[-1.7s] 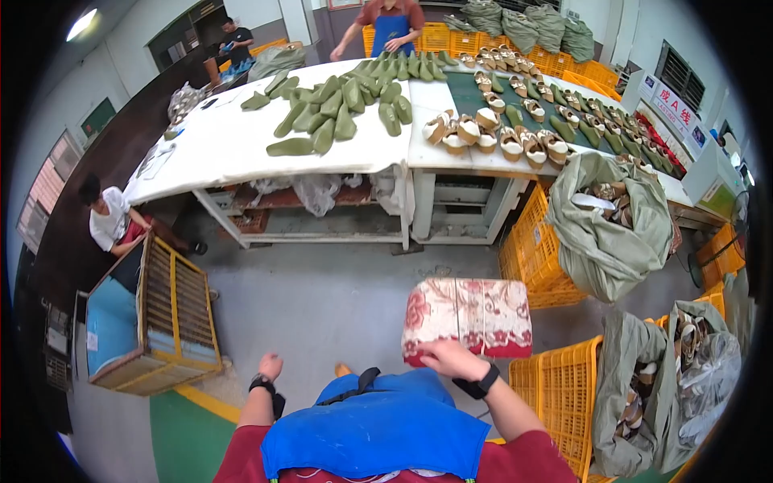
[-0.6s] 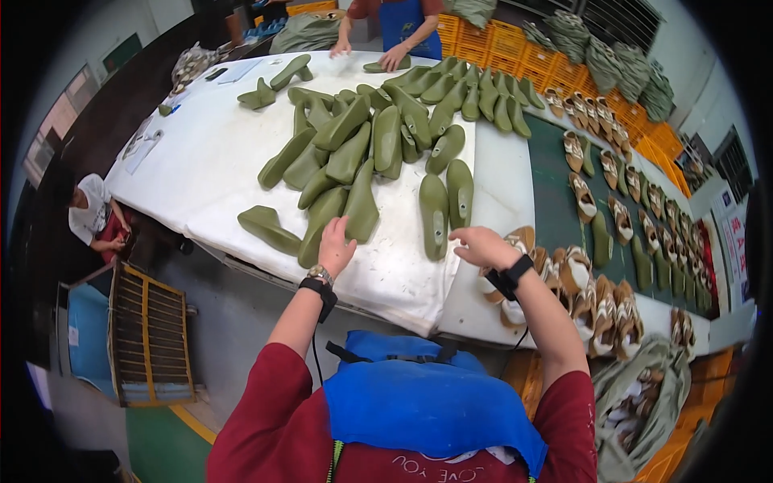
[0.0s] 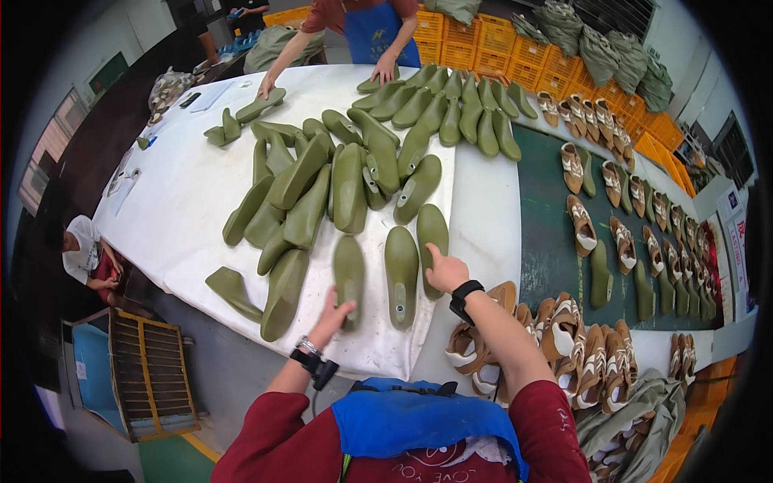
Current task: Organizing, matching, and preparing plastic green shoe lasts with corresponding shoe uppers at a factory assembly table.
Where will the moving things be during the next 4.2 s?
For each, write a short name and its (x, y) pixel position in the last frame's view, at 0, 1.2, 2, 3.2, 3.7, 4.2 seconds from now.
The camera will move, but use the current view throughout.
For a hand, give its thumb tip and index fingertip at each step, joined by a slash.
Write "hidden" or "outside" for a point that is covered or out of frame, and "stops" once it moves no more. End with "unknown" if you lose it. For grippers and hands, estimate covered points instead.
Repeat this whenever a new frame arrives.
green plastic shoe last: (432, 248) (480, 268) stops
green plastic shoe last: (348, 280) (416, 261) stops
green plastic shoe last: (284, 293) (348, 300) (364, 289) (385, 282) stops
green plastic shoe last: (234, 293) (234, 293) (252, 303) (353, 307) stops
green plastic shoe last: (308, 208) (308, 208) (308, 208) (308, 208) (313, 206) (345, 256)
left hand: (353, 304)/(339, 286) (340, 327)/(326, 291) (263, 325)/(254, 314) (321, 252)/(320, 246) (319, 242)/(291, 219) (339, 295)/(352, 280)
right hand: (430, 272)/(432, 246) (418, 300)/(421, 268) (396, 327)/(390, 311) (387, 338)/(386, 329) (407, 331)/(404, 322) (374, 274)/(369, 274)

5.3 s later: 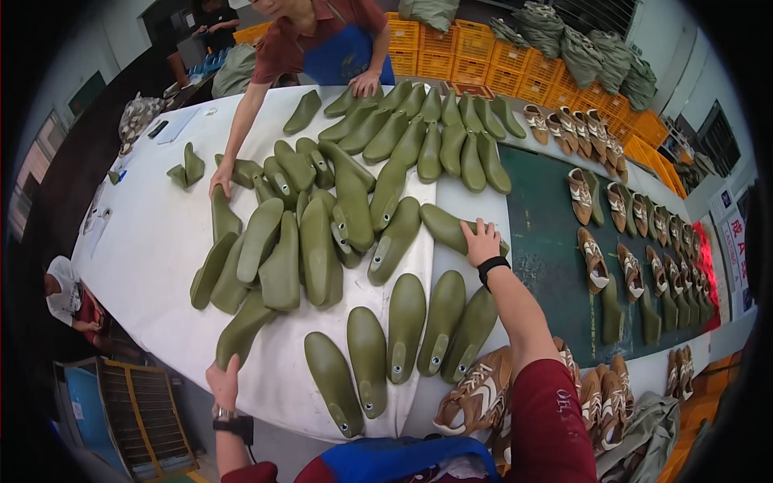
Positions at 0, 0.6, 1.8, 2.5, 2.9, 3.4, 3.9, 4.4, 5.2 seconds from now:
green plastic shoe last: (459, 229) (481, 200) stops
green plastic shoe last: (245, 326) (359, 336) (470, 224) stops
green plastic shoe last: (319, 251) (319, 251) (324, 268) (559, 308) (560, 298) (579, 304) stops
brown and white shoe upper: hidden hidden hidden (559, 371) (559, 371) (563, 364) (579, 382) (628, 401) (549, 261)
left hand: (233, 357)/(228, 359) (280, 323)/(306, 329) (322, 292)/(326, 284) (405, 396)/(411, 359) (366, 407)/(362, 384) (406, 405)/(408, 383) (452, 434)/(464, 400) (503, 436)/(516, 404) (503, 430)/(499, 391)
right hand: (472, 251)/(467, 222) (416, 339)/(392, 297) (440, 277)/(441, 247) (572, 314)/(560, 314) (563, 308)/(572, 303) (562, 359)/(567, 358) (540, 441)/(551, 439) (606, 445)/(623, 429) (553, 273)/(551, 272)

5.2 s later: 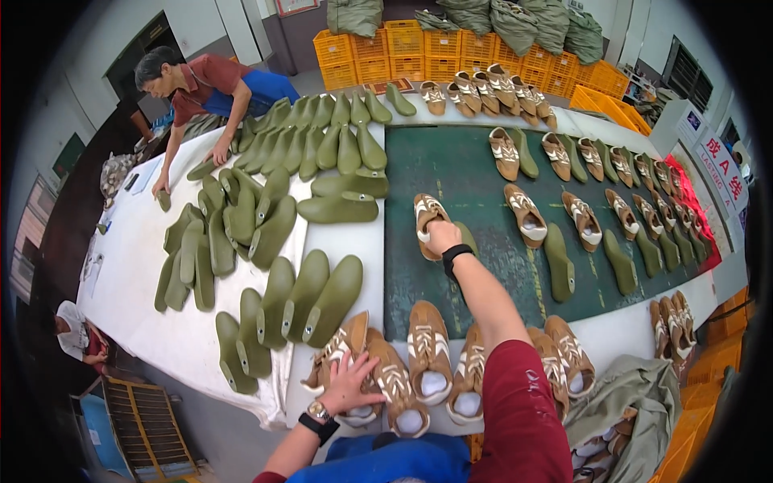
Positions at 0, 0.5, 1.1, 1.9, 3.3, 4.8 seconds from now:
green plastic shoe last: (221, 244) (221, 244) (221, 244) (225, 240) (342, 233) (330, 227)
brown and white shoe upper: (431, 225) (440, 200) (464, 203) stops
left hand: (384, 402)/(375, 360) (391, 394)/(384, 351) (247, 352)/(222, 336) (245, 267)/(224, 247) (223, 286)/(211, 272) (219, 288)/(206, 267)
right hand: (429, 235)/(431, 235) (436, 236)/(429, 214) (404, 432)/(394, 405) (393, 449)/(405, 430) (373, 234)/(363, 216) (306, 323)/(299, 310)

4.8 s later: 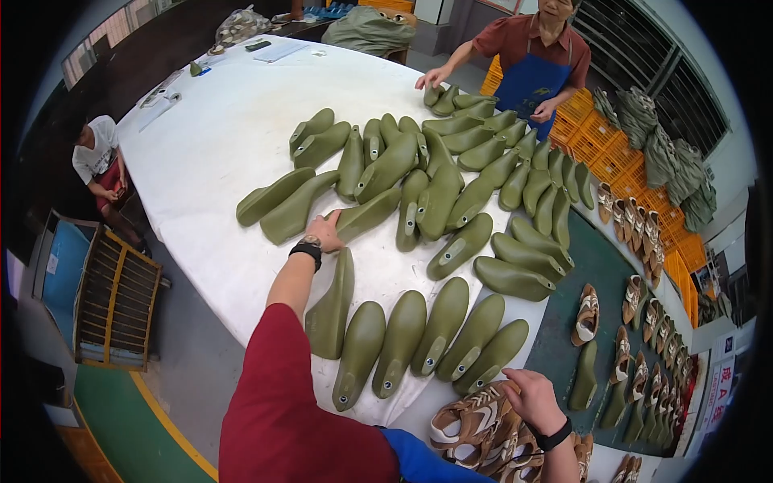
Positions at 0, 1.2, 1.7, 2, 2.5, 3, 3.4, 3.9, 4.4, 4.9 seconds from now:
green plastic shoe last: (368, 214) (388, 292) stops
green plastic shoe last: (297, 208) (307, 208) (320, 262) (330, 268) (326, 274) stops
green plastic shoe last: (274, 196) (266, 198) (278, 249) (286, 259) (298, 253) stops
left hand: (345, 247)/(339, 211) (314, 195)/(295, 167) (337, 248)/(318, 229) (347, 265)/(338, 229) (457, 421)/(481, 410) (512, 480)/(532, 468) outside/(517, 475) outside (403, 482)/(396, 475) outside
right hand: (507, 389)/(508, 374) (511, 407)/(512, 393) (491, 428)/(496, 413) outside/(546, 477) unknown

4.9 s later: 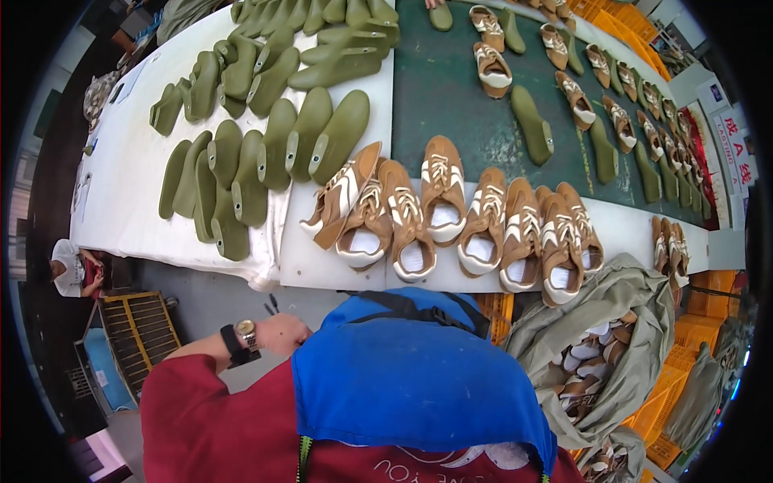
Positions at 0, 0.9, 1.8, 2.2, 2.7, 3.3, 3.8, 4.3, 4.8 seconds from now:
green plastic shoe last: (339, 135) (339, 135) (339, 135) (339, 133) (431, 79) (499, 95) stops
brown and white shoe upper: (442, 188) (442, 188) (442, 188) (442, 188) (442, 188) (442, 188) (440, 186) (486, 173) (443, 193)
left hand: (306, 352)/(303, 346) (502, 312)/(528, 285) (380, 187)/(384, 170) (334, 157)/(320, 135) (424, 86)/(415, 69) (441, 138)/(442, 122) (423, 192)/(423, 170) (467, 188)/(486, 160) (428, 189)/(438, 164)

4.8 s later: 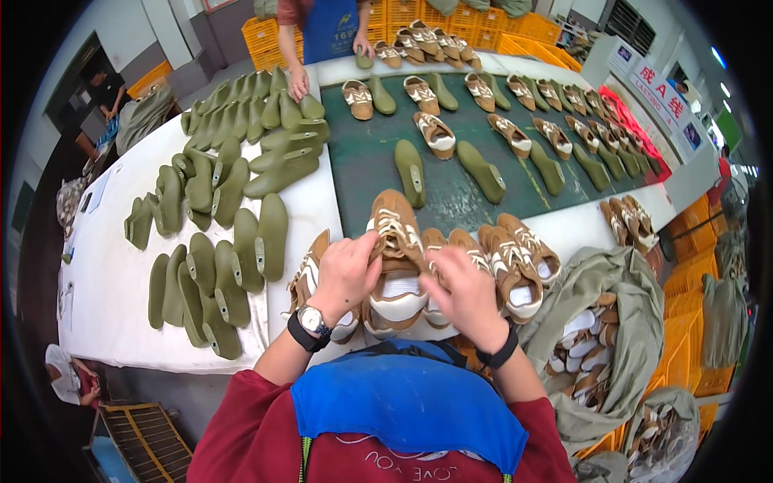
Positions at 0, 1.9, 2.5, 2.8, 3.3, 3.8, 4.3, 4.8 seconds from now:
green plastic shoe last: (272, 235) (288, 227) (352, 191) (348, 196) (373, 192) stops
brown and white shoe upper: (394, 260) (392, 149) stops
brown and white shoe upper: (370, 278) (370, 278) (370, 278) (370, 278) (385, 278) (456, 267) (465, 266) (465, 262)
left hand: (376, 259)/(378, 237) (286, 229)/(272, 220) (351, 206)/(344, 185) (351, 217)/(339, 196) (371, 292)/(376, 260) (419, 280)/(425, 267) (416, 293)/(428, 275) (427, 294)/(421, 291)
right hand: (425, 281)/(431, 254) (466, 329)/(463, 308) (464, 341)/(466, 324) (458, 340)/(457, 322) (455, 332)/(453, 316) (427, 296)/(433, 262) (434, 293)/(437, 261) (437, 300)/(448, 275)

